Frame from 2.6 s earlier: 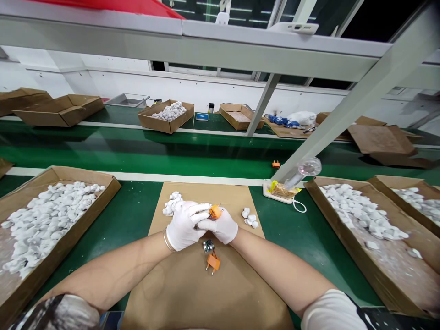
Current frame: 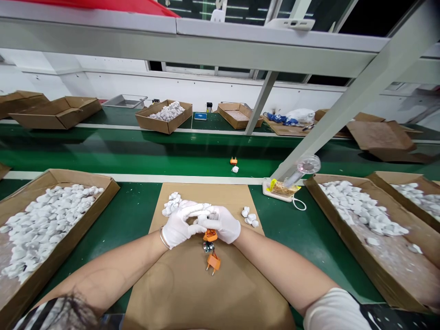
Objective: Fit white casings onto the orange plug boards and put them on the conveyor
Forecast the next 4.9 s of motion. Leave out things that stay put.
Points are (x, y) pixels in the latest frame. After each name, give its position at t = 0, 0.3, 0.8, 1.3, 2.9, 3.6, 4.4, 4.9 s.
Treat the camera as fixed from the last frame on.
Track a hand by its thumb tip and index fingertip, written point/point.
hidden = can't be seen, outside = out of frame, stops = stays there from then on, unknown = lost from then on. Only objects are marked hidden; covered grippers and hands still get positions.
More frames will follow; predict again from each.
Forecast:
orange plug with circuit board: (210, 236) (208, 236) (204, 234) (204, 235) (209, 220) (212, 219) (211, 224) (208, 224)
left hand: (205, 227)/(205, 209) (205, 224)/(206, 210) (205, 221)/(207, 213) (204, 224)/(207, 212) (199, 223)/(212, 212) (203, 225)/(210, 219) (210, 231)/(211, 229) (201, 219)/(207, 207)
right hand: (198, 226)/(205, 228) (202, 217)/(203, 227) stops

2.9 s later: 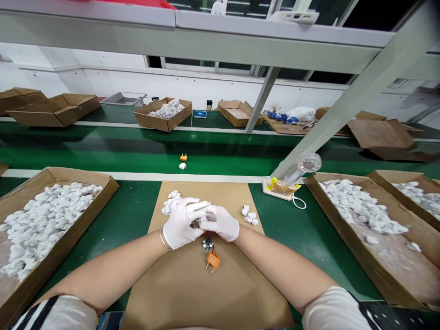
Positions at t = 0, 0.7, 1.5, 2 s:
white plastic casing: (200, 222) (201, 221) (200, 215) (200, 211)
left hand: (199, 221)/(212, 210) (203, 223)/(209, 217) (209, 229)/(211, 228) (200, 217)/(206, 205)

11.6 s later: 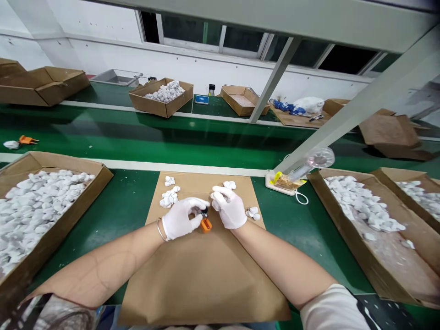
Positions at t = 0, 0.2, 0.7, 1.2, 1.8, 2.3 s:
orange plug with circuit board: (206, 223) (206, 220) (196, 220) (200, 219) (200, 216) (201, 216)
left hand: (202, 218)/(207, 209) (203, 214)/(207, 204) (201, 210)/(200, 200) (202, 211)/(201, 196) stops
right hand: (212, 192)/(213, 191) (207, 200)/(213, 194) (204, 202)/(210, 198) (206, 200)/(210, 197) (206, 200)/(206, 193) (202, 203)/(203, 199)

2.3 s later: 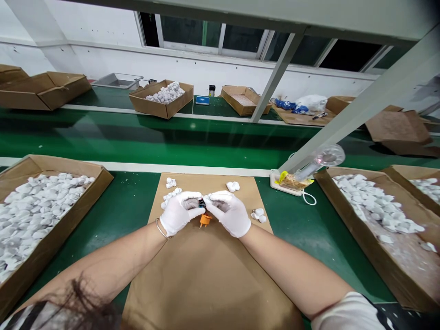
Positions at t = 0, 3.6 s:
white casing half: (210, 203) (203, 217)
left hand: (206, 210)/(202, 198) (206, 223)/(210, 204)
right hand: (205, 205)/(206, 201) (204, 226)/(204, 219)

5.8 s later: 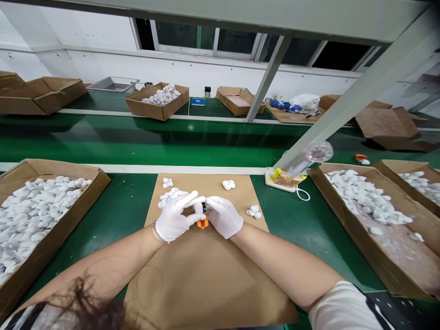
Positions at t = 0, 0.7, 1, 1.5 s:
left hand: (200, 208)/(201, 195) (204, 213)/(207, 199) (204, 214)/(207, 205) (203, 213)/(204, 207)
right hand: (204, 200)/(209, 214) (199, 207)/(197, 221) (199, 207)/(202, 223) (201, 211)/(204, 221)

